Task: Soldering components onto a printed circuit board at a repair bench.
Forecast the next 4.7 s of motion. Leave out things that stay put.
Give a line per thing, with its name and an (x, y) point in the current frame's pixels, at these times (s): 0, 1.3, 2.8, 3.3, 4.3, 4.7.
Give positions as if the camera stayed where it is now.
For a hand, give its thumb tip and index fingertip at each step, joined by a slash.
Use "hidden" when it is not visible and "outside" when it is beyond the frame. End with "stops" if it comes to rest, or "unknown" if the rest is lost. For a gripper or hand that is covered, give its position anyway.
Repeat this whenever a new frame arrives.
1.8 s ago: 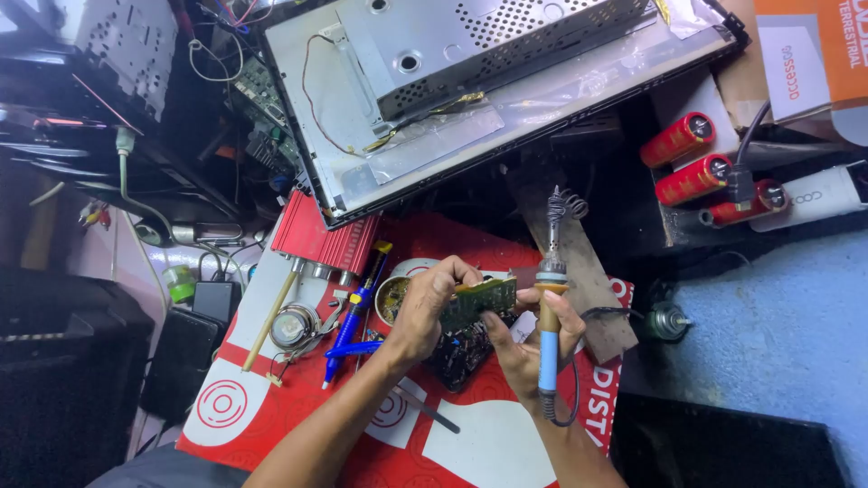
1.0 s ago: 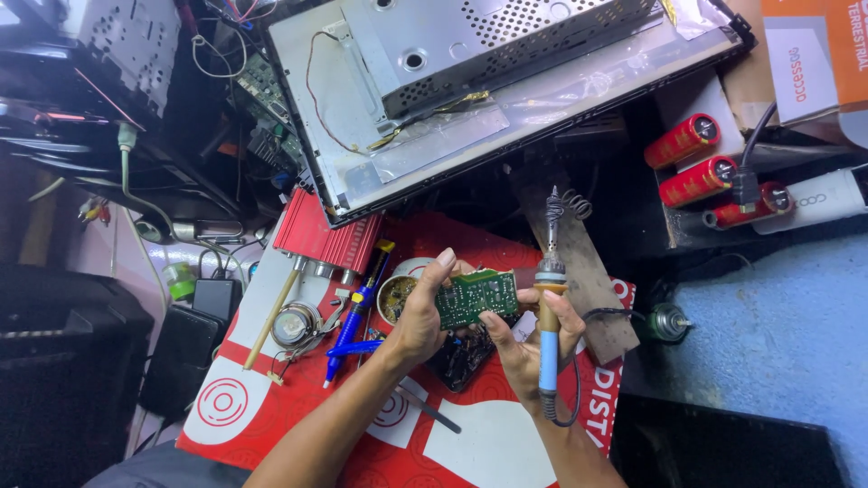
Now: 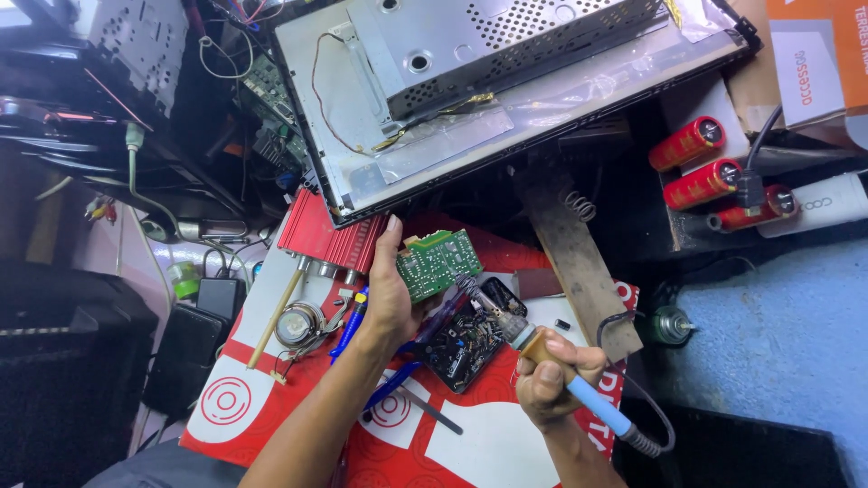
small green and tan circuit board: (438, 264) (439, 260) (437, 264) (447, 270) (526, 309) (535, 311)
soldering iron with blue and orange handle: (537, 347) (508, 356) (518, 356) (528, 332) (573, 297) (581, 298)
left hand: (393, 218)/(435, 244) (389, 226)/(397, 219) (402, 227)/(427, 254) (414, 230)/(442, 260) (531, 394)/(500, 306) (513, 354)/(513, 312)
right hand: (549, 361)/(553, 349) (508, 374)/(525, 360) (520, 365)/(530, 363) (525, 350)/(533, 341) (531, 339)/(564, 310) (538, 341)/(576, 312)

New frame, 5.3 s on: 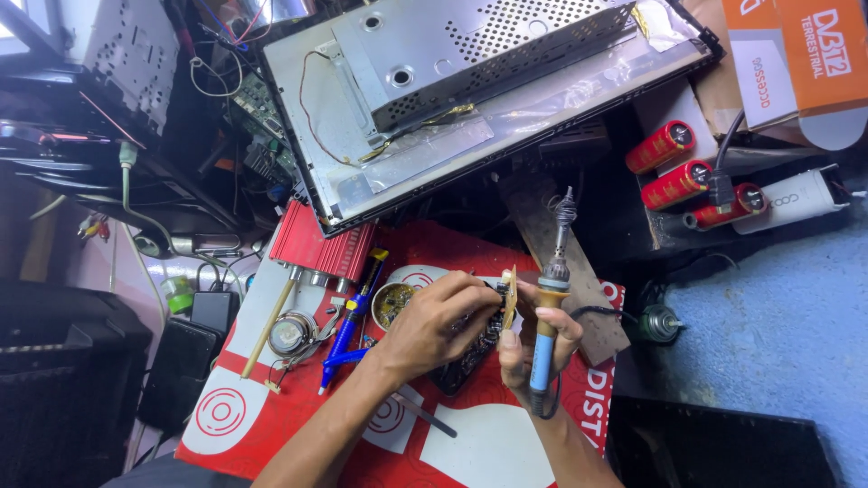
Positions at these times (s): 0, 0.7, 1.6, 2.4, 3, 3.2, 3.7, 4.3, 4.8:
small green and tan circuit board: (509, 301) (503, 299) (501, 303) (498, 302) (496, 300) (486, 302) (488, 315) (491, 304) (465, 292)
soldering iron with blue and orange handle: (551, 301) (541, 296) (542, 294) (545, 287) (537, 288) (538, 283) (527, 291) (533, 288) (565, 309)
left hand: (492, 311)/(498, 299) (487, 307)/(492, 301) (487, 302)/(494, 296) (487, 300)/(491, 290) (484, 301)/(494, 292) (469, 302)/(478, 298) (472, 312)/(477, 316) (481, 302)/(492, 305) (459, 290)/(477, 278)
right hand: (507, 333)/(539, 316) (493, 322)/(523, 307) (477, 332)/(530, 308) (488, 355)/(529, 305) (480, 358)/(528, 303) (472, 351)/(523, 296) (481, 353)/(517, 311) (476, 345)/(518, 306) (571, 336)/(565, 312)

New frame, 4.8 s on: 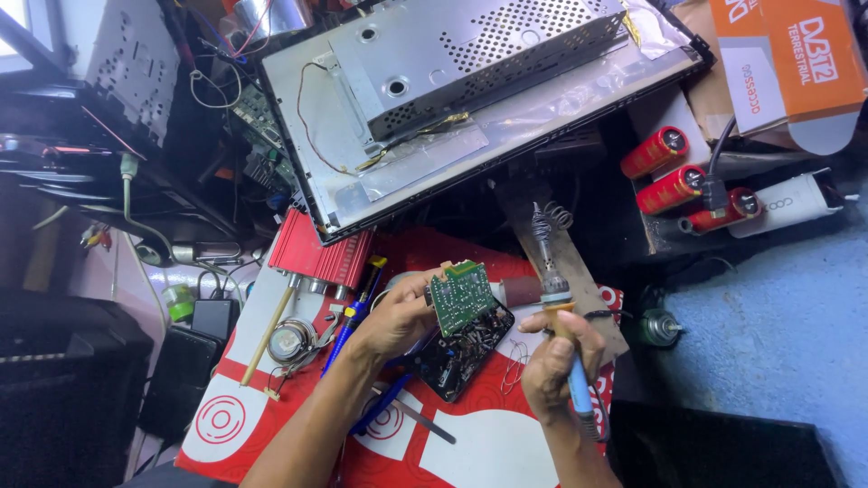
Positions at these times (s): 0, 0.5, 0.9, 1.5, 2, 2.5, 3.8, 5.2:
small green and tan circuit board: (461, 298) (443, 288) (440, 285) (443, 291) (446, 293) (445, 285) (445, 285) (437, 285)
soldering iron with blue and orange handle: (560, 314) (577, 325) (585, 352) (574, 360) (566, 362) (556, 353) (558, 354) (550, 359)
left hand: (455, 296)/(473, 285) (439, 295)/(453, 275) (435, 292)/(457, 257) (437, 294)/(461, 265) (440, 295)/(429, 304) (439, 286)/(451, 278) (442, 286)/(464, 270) (432, 291)/(454, 269)
right hand: (566, 341)/(560, 318) (589, 349)/(593, 330) (593, 347)/(620, 374) (591, 346)/(608, 381) (578, 350)/(602, 385) (571, 362)/(575, 353) (579, 362)/(570, 348) (565, 373)/(568, 357)

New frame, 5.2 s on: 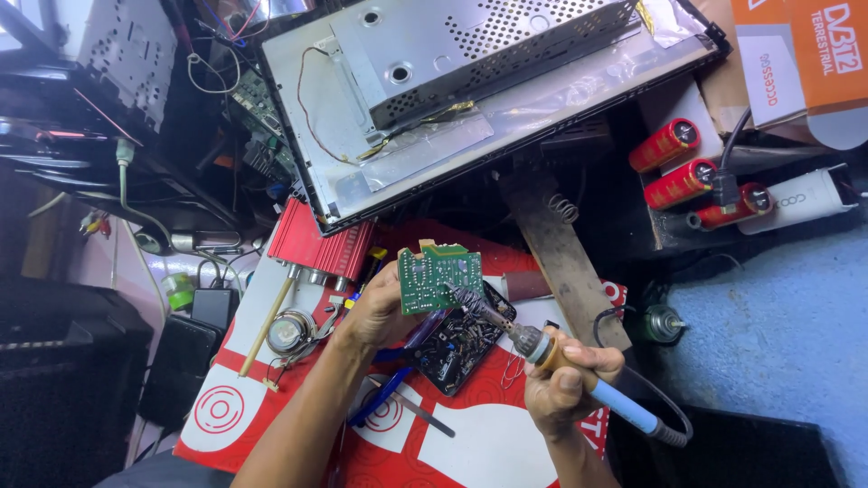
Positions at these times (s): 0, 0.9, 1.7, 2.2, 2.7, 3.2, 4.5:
small green and tan circuit board: (439, 278) (440, 275) (440, 276) (445, 276) (487, 313) (522, 316) (504, 314)
soldering iron with blue and orange handle: (553, 355) (550, 352) (551, 351) (578, 337) (546, 295) (578, 305) (558, 307)
left hand: (435, 284)/(457, 262) (436, 278)/(458, 255) (432, 269)/(441, 273) (440, 273)/(459, 258) (476, 300)/(487, 303) (471, 314)/(480, 309) (478, 317)/(481, 291)
right hand: (569, 370)/(572, 353) (565, 365)/(570, 352) (566, 364)/(569, 348) (581, 370)/(590, 345) (463, 353)/(532, 300) (496, 351)/(567, 315) (462, 353)/(549, 317)

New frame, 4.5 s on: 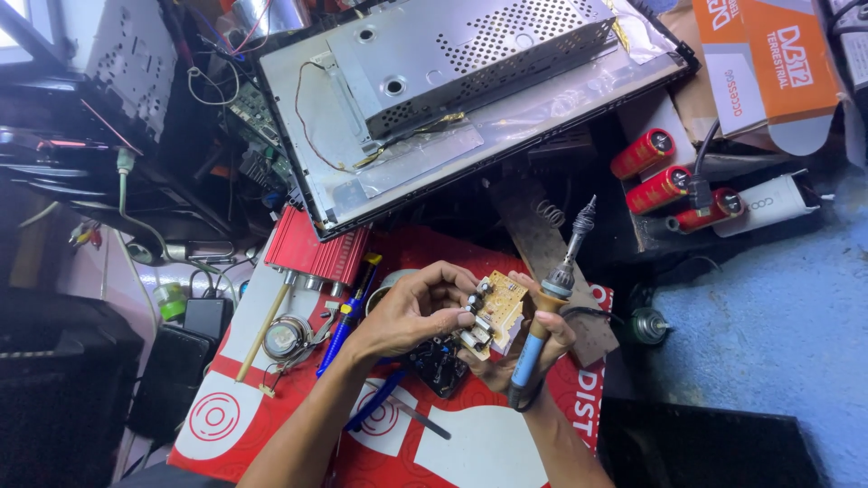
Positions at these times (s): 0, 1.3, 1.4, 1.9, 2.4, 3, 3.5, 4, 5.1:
small green and tan circuit board: (496, 313) (492, 322) (490, 325) (479, 336) (480, 332) (496, 334) stops
soldering iron with blue and orange handle: (548, 305) (549, 313) (546, 314) (530, 316) (525, 312) (536, 302) (536, 307) (530, 310) (520, 312)
left hand: (472, 316)/(474, 292) (468, 308)/(478, 294) (471, 304)/(477, 298) (474, 318)/(475, 316) (474, 312)/(472, 311) (480, 315)/(478, 319) (482, 320)/(484, 322) (482, 317)/(478, 321) (481, 317)/(475, 320)
right hand: (457, 352)/(539, 315) (453, 366)/(541, 326) (463, 370)/(538, 330) (463, 377)/(521, 332) (459, 378)/(518, 325) (485, 400)/(532, 319) (494, 414)/(533, 327) (488, 397)/(524, 331) (490, 388)/(512, 332)

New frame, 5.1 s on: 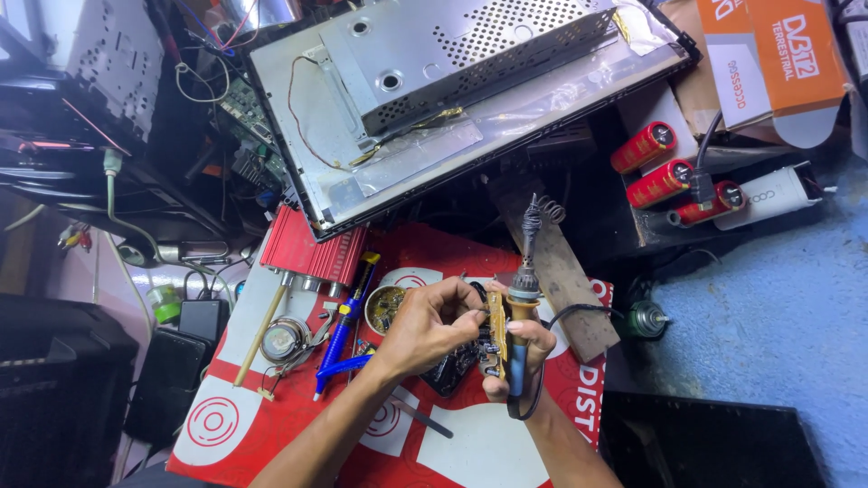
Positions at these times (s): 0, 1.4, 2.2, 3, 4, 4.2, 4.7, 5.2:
left hand: (482, 316)/(476, 319) (470, 297)/(477, 312) (473, 308)/(471, 309) (473, 315)/(481, 313) (477, 315)/(477, 313) stops
right hand: (492, 388)/(514, 330) (473, 381)/(502, 318) (454, 377)/(491, 319) (483, 380)/(517, 323) (475, 385)/(501, 320) (479, 380)/(503, 326) (472, 382)/(502, 325) (482, 387)/(502, 336)

